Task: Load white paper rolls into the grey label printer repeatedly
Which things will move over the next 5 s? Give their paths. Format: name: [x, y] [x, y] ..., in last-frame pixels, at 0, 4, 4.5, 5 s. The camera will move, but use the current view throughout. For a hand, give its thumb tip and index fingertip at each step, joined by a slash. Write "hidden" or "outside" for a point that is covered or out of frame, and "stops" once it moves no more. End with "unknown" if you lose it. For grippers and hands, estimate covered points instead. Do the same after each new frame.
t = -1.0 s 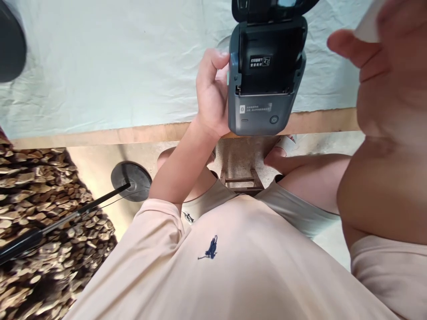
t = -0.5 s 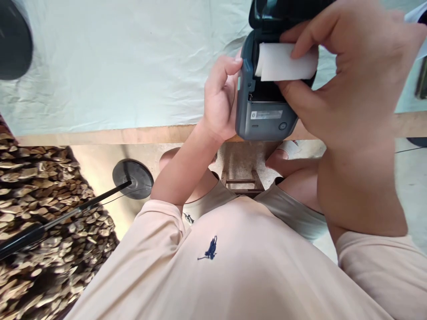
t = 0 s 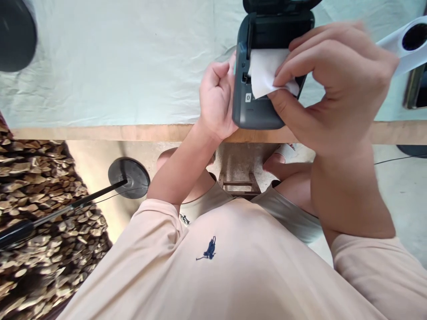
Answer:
grey label printer: [270, 76] [298, 77] [292, 72] [286, 67]
white paper roll: [270, 69] [310, 73] [309, 84] [395, 52]
left hand: [233, 63]/[249, 60] [274, 85]/[296, 63] unknown
right hand: [282, 102]/[279, 84] [340, 58]/[336, 22] [312, 95]/[313, 59] outside/[377, 6]

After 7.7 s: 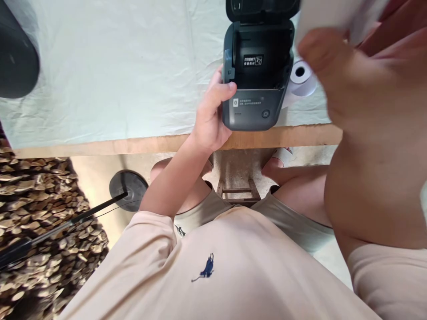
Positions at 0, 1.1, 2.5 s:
white paper roll: [337, 18] [259, 82] [248, 112]
left hand: [230, 86]/[241, 68] [250, 98]/[248, 65] [221, 75]/[252, 69]

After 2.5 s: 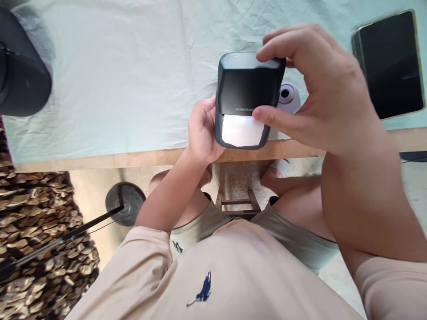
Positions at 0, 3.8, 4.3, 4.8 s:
white paper roll: [288, 98] hidden hidden [285, 72]
left hand: [216, 99]/[243, 94] [229, 103]/[250, 96] [228, 103]/[253, 91] [231, 103]/[247, 102]

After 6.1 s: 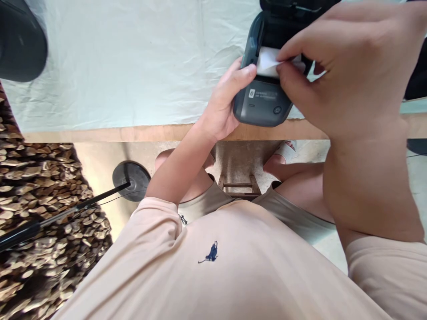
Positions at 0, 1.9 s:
grey label printer: [270, 73] [268, 82]
white paper roll: [272, 62] [262, 106]
left hand: [255, 67]/[272, 64] [252, 78]/[262, 57]
right hand: [299, 66]/[283, 60] [308, 73]/[325, 5]

